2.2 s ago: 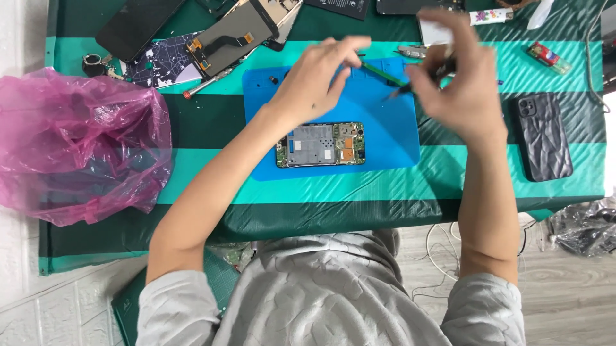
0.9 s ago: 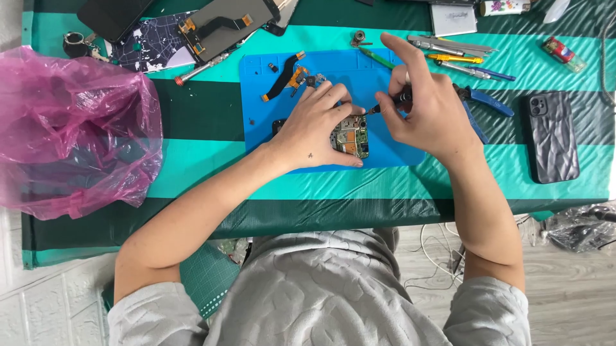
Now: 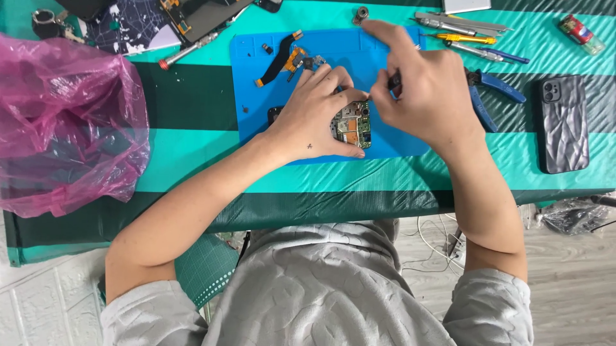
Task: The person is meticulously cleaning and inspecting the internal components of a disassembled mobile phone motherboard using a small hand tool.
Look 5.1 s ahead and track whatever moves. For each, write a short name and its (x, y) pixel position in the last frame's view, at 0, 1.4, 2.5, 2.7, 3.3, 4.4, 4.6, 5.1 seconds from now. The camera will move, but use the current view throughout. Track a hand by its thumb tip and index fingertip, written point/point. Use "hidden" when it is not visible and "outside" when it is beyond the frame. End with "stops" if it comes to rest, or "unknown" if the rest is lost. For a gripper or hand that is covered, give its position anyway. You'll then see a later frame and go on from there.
black precision screwdriver: (396, 85) (397, 83) (390, 91) (392, 87) (396, 87) (396, 81) (382, 76) (391, 76)
right hand: (382, 67)/(368, 25) (382, 69)/(373, 17) (376, 84)/(355, 45) (369, 76)/(370, 30) (381, 80)/(360, 33) (377, 75)/(362, 41) (365, 81)/(362, 53) (373, 89)/(378, 53)

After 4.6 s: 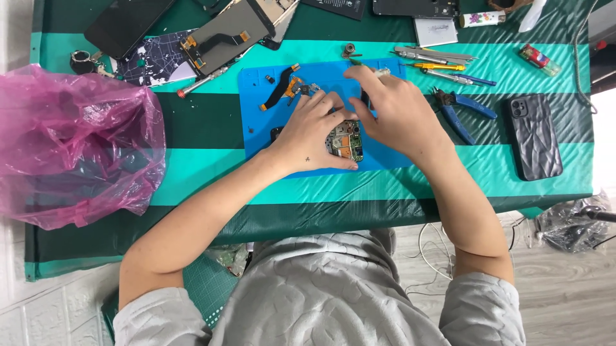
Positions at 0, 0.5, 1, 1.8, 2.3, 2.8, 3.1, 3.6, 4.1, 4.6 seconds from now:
left hand: (358, 170)/(357, 116) (360, 168)/(348, 122) (360, 165)/(348, 122) (362, 164)/(345, 124) (361, 163)/(348, 121) (360, 163)/(349, 121) (361, 165)/(351, 121) (360, 163)/(345, 124) (360, 163)/(348, 121) (362, 165)/(346, 126)
right hand: (354, 102)/(349, 79) (360, 108)/(362, 79) (361, 104)/(366, 83) (357, 106)/(367, 92) (363, 108)/(371, 90) (363, 100)/(373, 89) (366, 102)/(375, 86) (359, 111)/(370, 92) (375, 122)/(368, 94) (360, 103)/(372, 89)

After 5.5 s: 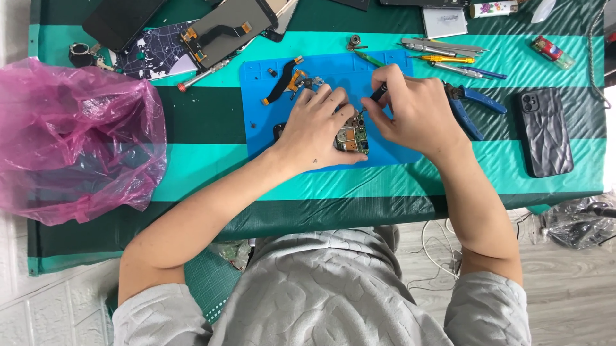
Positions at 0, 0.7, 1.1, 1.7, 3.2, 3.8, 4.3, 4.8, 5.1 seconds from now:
opened phone with exposed motherboard: (322, 138) (312, 128) (308, 128) (308, 128) (311, 125) (302, 115) (308, 123) stops
black precision screwdriver: (378, 93) (394, 91) (375, 101) (369, 109) (370, 109) (363, 102) (369, 107) (366, 105) (364, 98)
left hand: (368, 160)/(351, 110) (359, 135)/(339, 92) (351, 127)/(343, 94) (351, 125)/(342, 96) (347, 129)/(355, 92) (347, 123)/(345, 72) (349, 132)/(348, 86) (350, 135)/(349, 98) (351, 132)/(351, 96)
right hand: (365, 97)/(379, 86) (379, 97)/(394, 82) (361, 107)/(375, 92) (352, 110)/(369, 101) (374, 121)/(362, 105) (371, 111)/(363, 98) (360, 107)/(378, 119) (362, 102)/(373, 112) (362, 98)/(369, 101)

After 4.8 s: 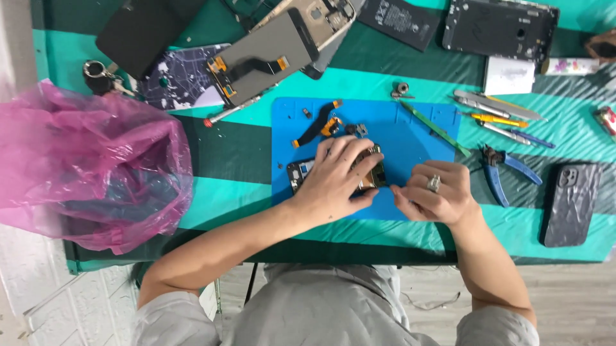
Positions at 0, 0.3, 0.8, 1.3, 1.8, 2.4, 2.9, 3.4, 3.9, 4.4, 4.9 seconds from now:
opened phone with exposed motherboard: (336, 174) (335, 174) (336, 171) (335, 169) (336, 165) (345, 153) (343, 139) (342, 143) (342, 144) (345, 145) (346, 147)
black precision screwdriver: (397, 188) (396, 183) (399, 187) (394, 191) (398, 192) (411, 189) (422, 166) (412, 173) (444, 147) (447, 141) (467, 134)
left hand: (373, 190)/(380, 159) (374, 188)/(382, 158) (375, 188)/(382, 158) (378, 186)/(386, 159) (379, 185)/(388, 159) (378, 182)/(393, 159) (381, 168)/(383, 147) (382, 168)/(396, 146) (385, 168)/(393, 152) (401, 170)/(393, 156) (393, 143)/(385, 137)
right hand: (394, 184)/(402, 198) (394, 181)/(401, 190) (398, 184)/(404, 192) (394, 188)/(401, 199) (399, 185)/(403, 194) (399, 188)/(398, 177) (402, 158)/(405, 152) (409, 173)/(401, 166) (427, 141)/(446, 120) (436, 131)/(457, 118) (458, 122)/(480, 115)

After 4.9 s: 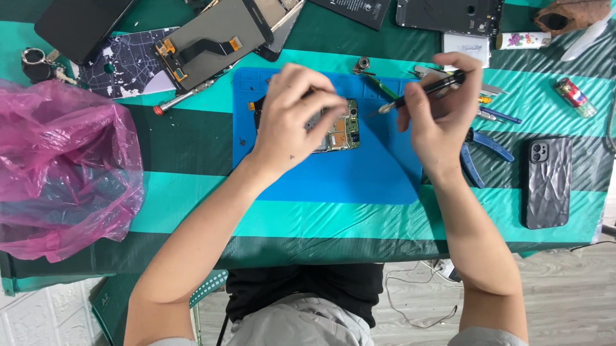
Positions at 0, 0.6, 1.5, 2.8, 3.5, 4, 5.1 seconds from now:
opened phone with exposed motherboard: (308, 127) (308, 127) (309, 126) (309, 145) stops
black precision screwdriver: (424, 91) (466, 78) (473, 82) (391, 115) (389, 113) (388, 114) (379, 119)
left hand: (350, 110)/(341, 104) (373, 95)/(368, 87) (360, 143)/(355, 96) (348, 175)/(349, 124) (345, 171)/(343, 132) (345, 172)/(341, 131) (345, 173)/(336, 135)
right hand: (413, 80)/(433, 68) (452, 65)/(486, 57) (460, 71)/(497, 55) (369, 116)/(389, 84) (369, 113)/(389, 78) (367, 112)/(389, 78) (361, 114)/(369, 100)

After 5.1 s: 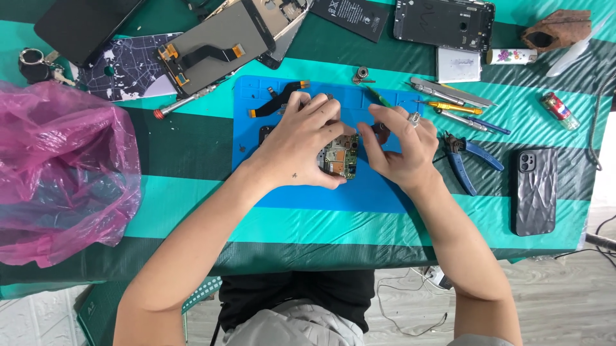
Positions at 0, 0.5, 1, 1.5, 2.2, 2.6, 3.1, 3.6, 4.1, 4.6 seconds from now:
black precision screwdriver: (378, 128) (376, 123) (375, 126) (377, 123) (365, 126) (364, 127) (363, 128) (363, 127) (363, 126) (373, 123)
left hand: (344, 180)/(335, 142) (344, 180)/(339, 140) (343, 180)/(337, 140) (343, 181)/(336, 141) (350, 177)/(345, 130) (349, 178)/(346, 130) (347, 177)/(347, 129) (348, 176)/(347, 137) (350, 173)/(344, 138) (350, 177)/(347, 125)
right hand: (361, 122)/(370, 109) (366, 124)/(372, 99) (370, 128)/(368, 103) (372, 125)/(370, 99) (343, 116)/(369, 104) (359, 120)/(356, 118) (374, 133)/(346, 99) (364, 105)/(358, 94) (354, 125)/(339, 91) (361, 109)/(355, 82)

